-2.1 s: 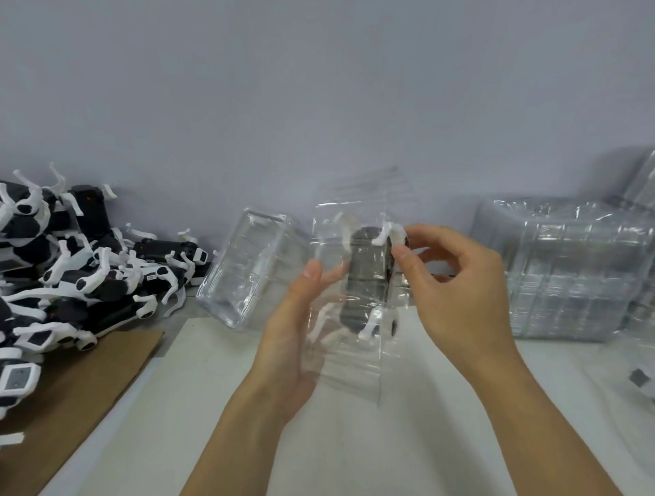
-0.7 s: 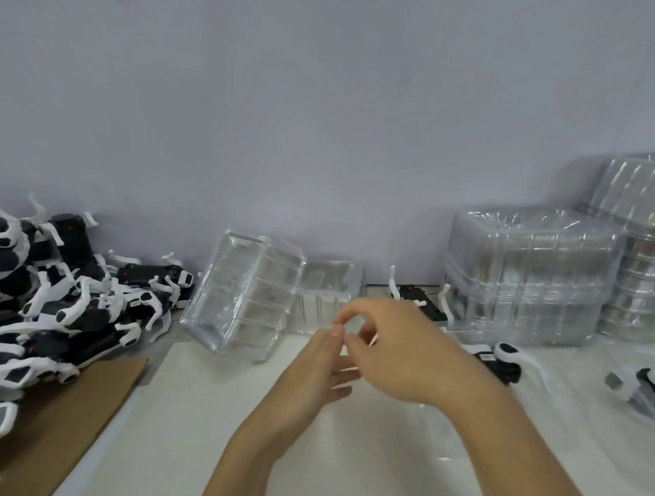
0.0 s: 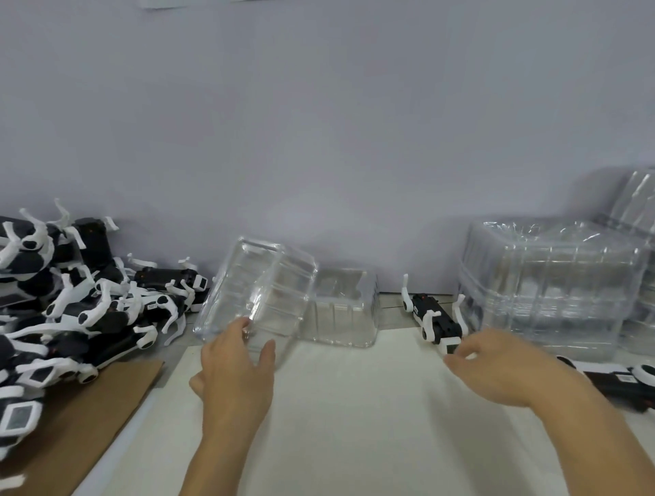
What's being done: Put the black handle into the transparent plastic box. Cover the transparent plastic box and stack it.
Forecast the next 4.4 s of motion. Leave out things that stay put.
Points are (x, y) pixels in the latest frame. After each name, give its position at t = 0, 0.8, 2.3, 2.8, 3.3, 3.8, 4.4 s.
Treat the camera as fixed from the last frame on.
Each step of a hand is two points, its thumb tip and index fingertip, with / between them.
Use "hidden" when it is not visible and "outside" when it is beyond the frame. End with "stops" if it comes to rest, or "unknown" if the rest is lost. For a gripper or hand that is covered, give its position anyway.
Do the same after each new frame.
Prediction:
small stack of clear plastic trays: (258, 295) (246, 307) (313, 353) (313, 393) (311, 403) (312, 391) (315, 383)
left hand: (266, 338)/(250, 318) (250, 337)/(251, 335) (303, 406)/(297, 385) (302, 428)/(308, 403) (358, 450)/(276, 373) (346, 442)/(275, 367) (351, 444)/(271, 361)
right hand: (445, 353)/(453, 369) (394, 343)/(385, 336) (354, 425)/(334, 431) (371, 447)/(348, 455) (365, 448)/(330, 476) (348, 456)/(319, 469) (349, 457)/(325, 460)

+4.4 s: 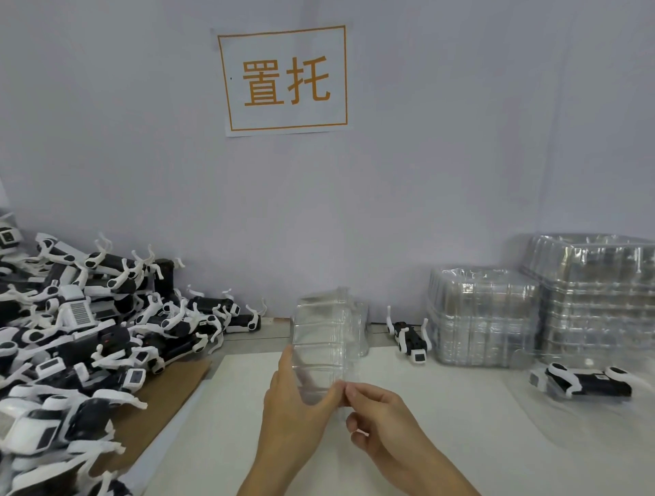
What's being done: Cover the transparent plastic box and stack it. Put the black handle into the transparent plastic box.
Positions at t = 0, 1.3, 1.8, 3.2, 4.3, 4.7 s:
small stack of clear plastic trays: (322, 344) (303, 340) (242, 360) (255, 337) stops
clear plastic tray: hidden (337, 361) (389, 351) (378, 342) (347, 414) (368, 407)
black and white robot dog toy: hidden hidden hidden hidden (198, 338) (223, 328)
left hand: (341, 381)/(296, 340) (312, 363)/(288, 365) (242, 351)/(207, 375) (161, 369)/(167, 357) (223, 355)/(247, 340) (248, 365)/(276, 345)
right hand: (340, 392)/(326, 391) (355, 375)/(345, 376) (438, 362)/(428, 355) (429, 361)/(417, 356) (375, 394)/(362, 375) (365, 384)/(385, 395)

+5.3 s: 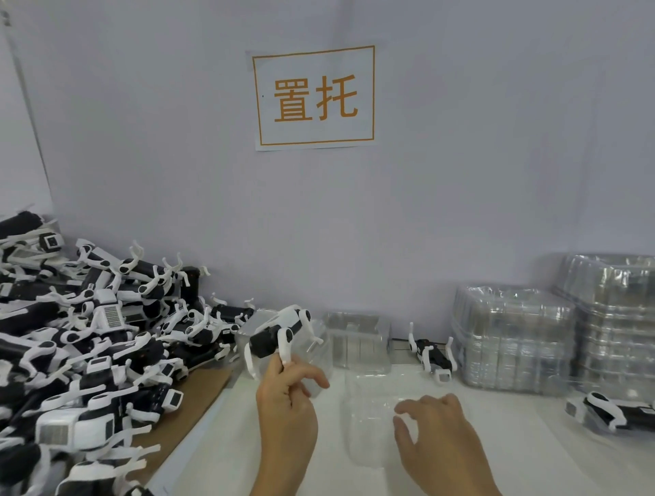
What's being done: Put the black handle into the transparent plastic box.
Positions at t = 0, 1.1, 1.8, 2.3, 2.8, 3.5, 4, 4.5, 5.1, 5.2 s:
clear plastic tray: (384, 419) (370, 443) (370, 443) (364, 430) (380, 442) (377, 448) (380, 450) (394, 450) stops
black and white robot dog toy: (276, 333) (413, 350) (373, 381) (414, 355) (386, 397) (385, 411) (383, 420) (383, 429) (387, 432) (390, 432)
left hand: (291, 377)/(327, 388) (331, 361)/(327, 341) (359, 377)/(348, 353) (329, 410)/(311, 382) (344, 423)/(359, 383) (344, 423)/(355, 387) (348, 436)/(357, 392) (354, 411)/(369, 400) (369, 424)/(375, 409) (368, 427)/(372, 410)
right hand: (389, 406)/(384, 391) (448, 348)/(407, 364) (379, 402)/(383, 358) (427, 371)/(425, 346) (404, 391)/(395, 384) (405, 413)/(405, 417) (400, 419)/(382, 397) (398, 408)/(378, 392) (405, 407)/(382, 395) (412, 409)/(393, 391)

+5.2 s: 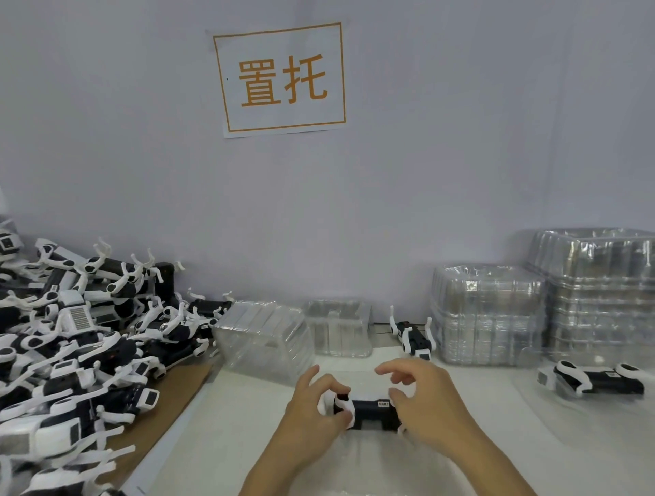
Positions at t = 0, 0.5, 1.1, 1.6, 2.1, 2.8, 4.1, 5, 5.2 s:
clear plastic tray: (365, 435) (365, 435) (365, 435) (365, 435) (365, 435) (367, 428) (329, 332) (343, 345) (345, 347)
black and white robot dog toy: (368, 413) (366, 406) (350, 411) (350, 409) (367, 405) (370, 406) (341, 334) (359, 350) (362, 351)
left hand: (347, 410)/(351, 393) (345, 400)/(343, 376) (325, 382)/(336, 380) (327, 383)/(338, 384) (339, 388)/(350, 370) (376, 457)/(364, 393) (313, 346)/(348, 356) (329, 358)/(361, 366) (333, 363)/(364, 369)
right hand: (390, 390)/(371, 373) (390, 382)/(376, 372) (338, 406)/(333, 394) (336, 404)/(332, 386) (387, 382)/(381, 365) (402, 380)/(387, 372) (358, 375)/(353, 345) (377, 366)/(377, 315) (376, 369)/(373, 316)

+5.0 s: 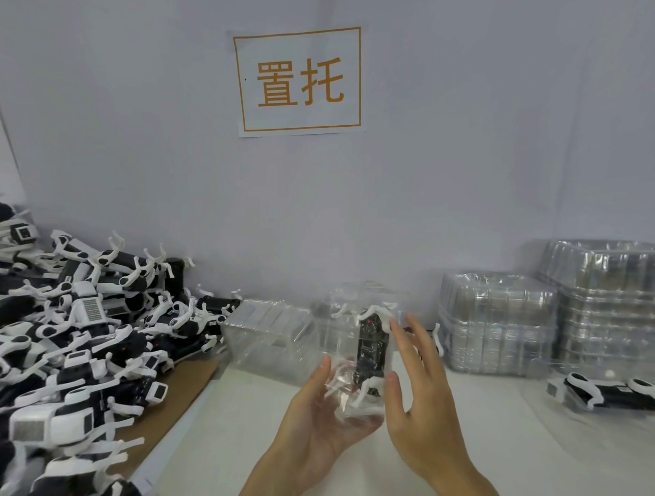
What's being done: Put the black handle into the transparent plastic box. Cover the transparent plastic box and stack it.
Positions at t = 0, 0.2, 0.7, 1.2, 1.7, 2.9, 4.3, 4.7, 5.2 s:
small stack of clear plastic trays: (271, 339) (271, 339) (271, 339) (271, 339) (271, 339) (271, 339) (271, 339) (274, 335) (299, 336)
clear plastic tray: (363, 348) (366, 350) (363, 353) (345, 356) (368, 366) (372, 409) (560, 415) stops
black and white robot dog toy: (370, 353) (373, 355) (371, 355) (351, 353) (374, 359) (374, 393) (559, 394) stops
left hand: (340, 360)/(370, 370) (344, 365)/(374, 373) (342, 363)/(367, 369) (358, 386)/(337, 350) (369, 415)/(361, 360) (326, 391)/(333, 399) (301, 373)/(285, 357) (307, 348)/(293, 343) (307, 338)/(308, 336)
right hand: (388, 370)/(390, 319) (387, 373)/(386, 320) (382, 374)/(385, 320) (434, 360)/(423, 351) (407, 364)/(402, 365) (389, 380)/(374, 359) (401, 382)/(384, 363) (432, 387)/(423, 362) (421, 385)/(406, 364)

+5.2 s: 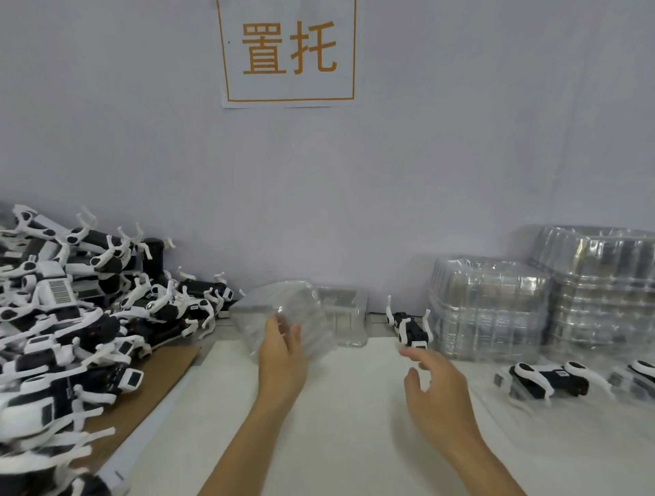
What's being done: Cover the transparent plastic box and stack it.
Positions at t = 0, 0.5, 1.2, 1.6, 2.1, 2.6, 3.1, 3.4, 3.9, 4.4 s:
small stack of clear plastic trays: (283, 321) (342, 330) (342, 343) (342, 341) (322, 321) (261, 330) (249, 340) (237, 339) stops
clear plastic tray: hidden hidden hidden hidden (347, 351) (406, 333) (405, 336) (403, 332) (349, 351) (378, 378)
left hand: (293, 323)/(294, 321) (319, 322)/(339, 313) (369, 360)/(339, 325) (368, 360)/(340, 326) (344, 339)/(304, 322) (280, 372)/(262, 312) (278, 366)/(279, 363) (290, 359)/(279, 347) (359, 363)/(352, 348) (313, 402)/(330, 385)
right hand: (411, 372)/(396, 351) (373, 361)/(368, 347) (360, 377)/(349, 383) (361, 364)/(347, 364) (377, 355)/(364, 354) (447, 360)/(440, 355) (445, 363)/(439, 354) (428, 357)/(422, 353) (364, 408)/(346, 386) (427, 342)/(427, 327)

